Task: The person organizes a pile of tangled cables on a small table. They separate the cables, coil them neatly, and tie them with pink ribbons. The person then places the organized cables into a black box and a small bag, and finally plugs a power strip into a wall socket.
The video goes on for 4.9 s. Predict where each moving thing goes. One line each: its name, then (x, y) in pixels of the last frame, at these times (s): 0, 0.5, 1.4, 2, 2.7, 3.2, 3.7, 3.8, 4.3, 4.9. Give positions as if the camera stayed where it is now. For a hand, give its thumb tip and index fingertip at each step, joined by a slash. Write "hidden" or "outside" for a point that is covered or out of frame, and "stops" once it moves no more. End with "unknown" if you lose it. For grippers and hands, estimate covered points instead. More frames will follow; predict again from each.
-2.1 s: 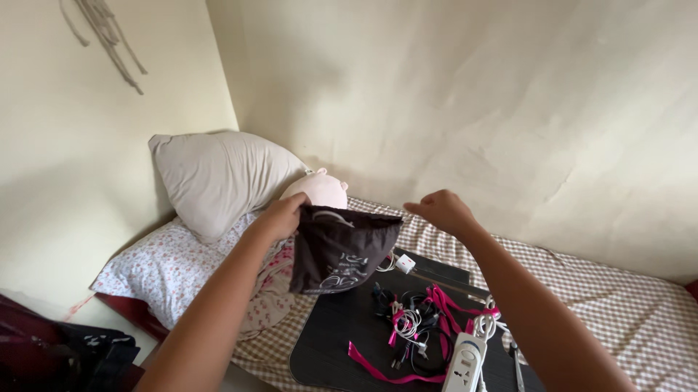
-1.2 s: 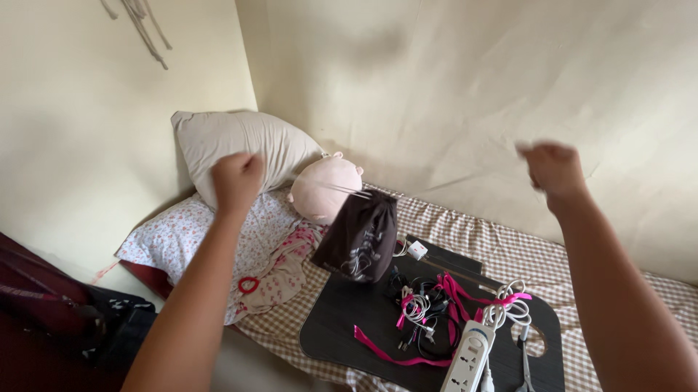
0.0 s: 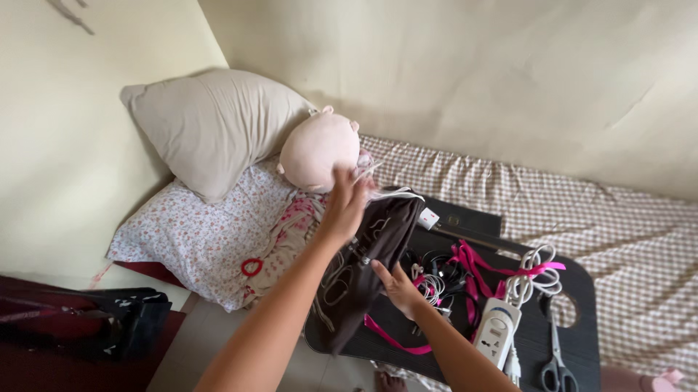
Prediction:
dark brown drawstring bag: (363, 270) (358, 278) (361, 288) stops
white charger with coiled cable: (425, 218) (425, 218) (414, 213) (456, 220) outside outside outside outside outside outside
left hand: (361, 173)/(363, 171) (387, 313)/(366, 279) (363, 294)/(337, 264) (444, 222)/(445, 222) outside outside outside outside outside outside
right hand: (376, 263)/(386, 257) (375, 274)/(394, 264) (422, 218)/(428, 217) (463, 238)/(460, 234) outside outside outside outside outside outside

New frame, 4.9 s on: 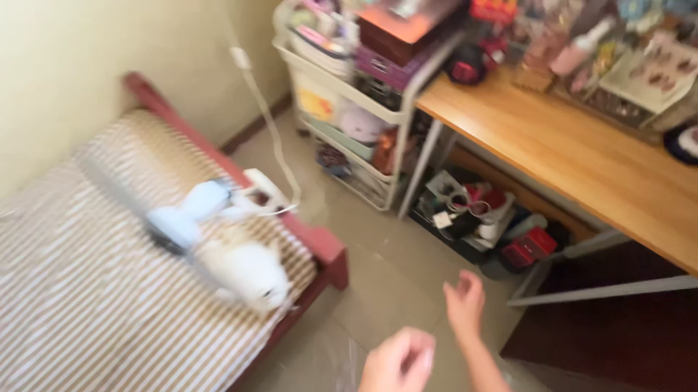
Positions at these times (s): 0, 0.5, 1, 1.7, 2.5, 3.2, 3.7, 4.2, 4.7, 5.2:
left hand: (426, 353)/(427, 345) outside outside outside outside outside outside outside outside outside
right hand: (446, 289)/(463, 277) outside outside outside (24, 371)/(76, 350) outside outside outside outside outside

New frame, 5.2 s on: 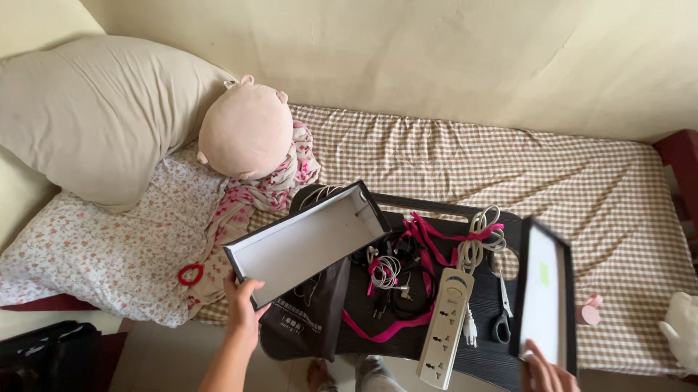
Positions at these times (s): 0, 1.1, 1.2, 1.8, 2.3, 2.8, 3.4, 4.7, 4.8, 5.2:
black box with white interior: (308, 245) (273, 247) (274, 250) (283, 249) (301, 247) (275, 247) (275, 249) (283, 248) (269, 252) (280, 245)
black box lid with gold logo: (545, 296) (507, 292) stops
white earphones tied with pink ribbon: (383, 272) (383, 272) (370, 275) (360, 236) (306, 263) (267, 261) stops
black power cord tied with pink ribbon: (405, 296) (405, 296) (405, 296) (405, 296) (405, 296) (405, 296) (394, 294) (222, 297) stops
left hand: (258, 280)/(241, 266) (225, 288)/(197, 276) (225, 289)/(199, 275) (237, 287)/(208, 274) (248, 283)/(229, 264) (228, 291)/(200, 274) (226, 293)/(199, 278) (241, 302)/(214, 294) (230, 307)/(206, 299) (234, 295)/(216, 284)
right hand: (523, 356)/(529, 355) (373, 271)/(384, 247) (375, 274)/(380, 253) (388, 217)/(387, 212) (346, 233)/(340, 221) (388, 262)/(399, 251) (389, 283)/(380, 276) (314, 234)/(307, 215) (350, 217)/(355, 211) (400, 260)/(397, 243)

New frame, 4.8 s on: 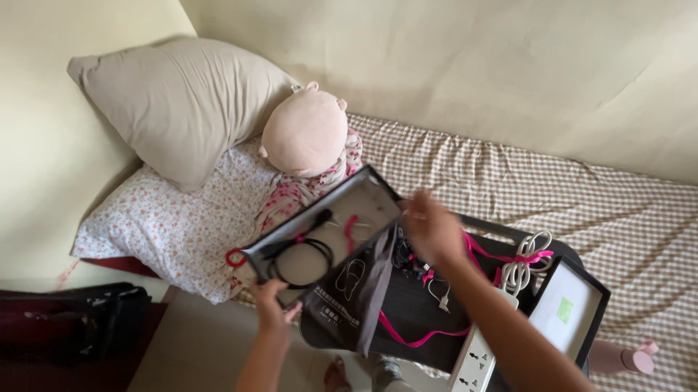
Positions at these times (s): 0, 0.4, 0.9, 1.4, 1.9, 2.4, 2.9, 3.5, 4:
black box with white interior: (326, 237) (337, 233) (347, 234) (357, 222) (372, 228) (382, 235) (371, 238) (344, 244) (352, 244)
thin black cable with adapter: (443, 241) (443, 241) (437, 249) (486, 228) (496, 216) (375, 245) (339, 279) stops
thick black coiled cable with pink ribbon: (441, 262) (441, 262) (441, 262) (441, 262) (441, 262) (441, 262) (441, 262) (441, 254) (470, 209)
black cable bundle with blue plug: (407, 259) (407, 259) (407, 259) (407, 259) (407, 259) (407, 259) (407, 259) (407, 259) (455, 234)
left hand: (284, 283)/(261, 272) (290, 272)/(272, 261) (296, 273)/(276, 257) (307, 261)/(288, 248) (318, 257)/(296, 243) (329, 263)/(312, 245) (315, 267)/(296, 249) (291, 281)/(274, 265) (301, 274)/(281, 260)
right hand: (407, 216)/(411, 211) (447, 268)/(446, 250) (443, 260)/(435, 251) (506, 214)/(504, 215) (504, 189)/(501, 191) (380, 225)/(367, 209) (384, 224)/(370, 211) (441, 282)/(442, 268) (467, 249)/(474, 232)

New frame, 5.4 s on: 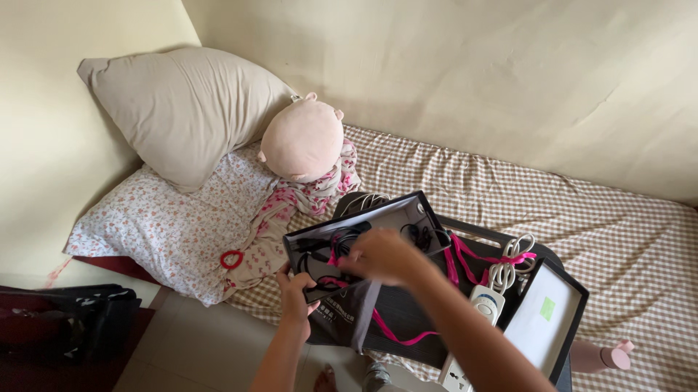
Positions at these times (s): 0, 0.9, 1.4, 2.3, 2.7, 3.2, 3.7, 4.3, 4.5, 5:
black box with white interior: (366, 246) (370, 250) (363, 238) (343, 255) (376, 268) (358, 251) (391, 259) (437, 279) (438, 283) (486, 290)
black cable bundle with blue plug: (416, 236) (415, 193) (504, 212) (504, 212) (504, 212) (504, 212) (504, 212) (504, 212) (504, 212) hidden
short white looped cable: (434, 293) (434, 293) (434, 293) (461, 246) (427, 239) (503, 210) (503, 210) (503, 210) (503, 210) hidden
white power strip with coiled cord: (471, 338) (471, 338) (471, 338) (471, 338) (471, 338) (476, 351) (500, 340) (587, 346) (585, 345) (591, 338)
left hand: (311, 278)/(292, 260) (311, 277)/(298, 259) (307, 274)/(298, 254) (288, 292)/(277, 279) (318, 290)/(307, 268) (312, 291)/(303, 284) (355, 291)/(335, 293) (403, 313)/(369, 296) (404, 316)/(377, 301) (613, 232)/(571, 185)
right hand: (351, 264)/(354, 255) (429, 189)/(420, 188) (431, 223)/(432, 205) (449, 267)/(451, 262) (393, 272)/(386, 255) (465, 309)/(516, 281) (501, 292)/(558, 266) (577, 299)/(654, 260) (564, 300)/(656, 260) (564, 289)/(682, 267)

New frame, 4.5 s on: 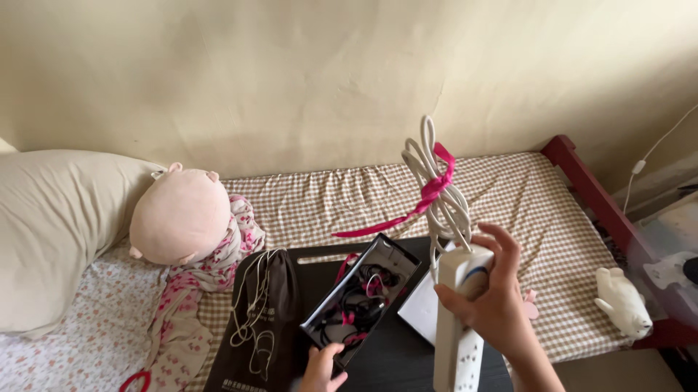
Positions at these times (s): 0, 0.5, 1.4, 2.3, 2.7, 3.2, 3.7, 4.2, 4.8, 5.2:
black box with white interior: (361, 298) (379, 303) hidden hidden hidden hidden hidden hidden hidden hidden
white power strip with coiled cord: (460, 324) (467, 315) outside outside outside outside (646, 137) (605, 141) (588, 153) (557, 145)
left hand: (340, 346)/(314, 340) (451, 212)/(418, 177) outside outside outside outside (652, 104)/(642, 101) (591, 117)/(583, 120) (606, 147)/(562, 135) (561, 153)/(551, 136)
right hand: (439, 286)/(487, 224) (440, 273)/(507, 222) outside outside outside outside (623, 149)/(617, 142) (592, 150)/(583, 136) (577, 138)/(577, 145) (573, 133)/(562, 139)

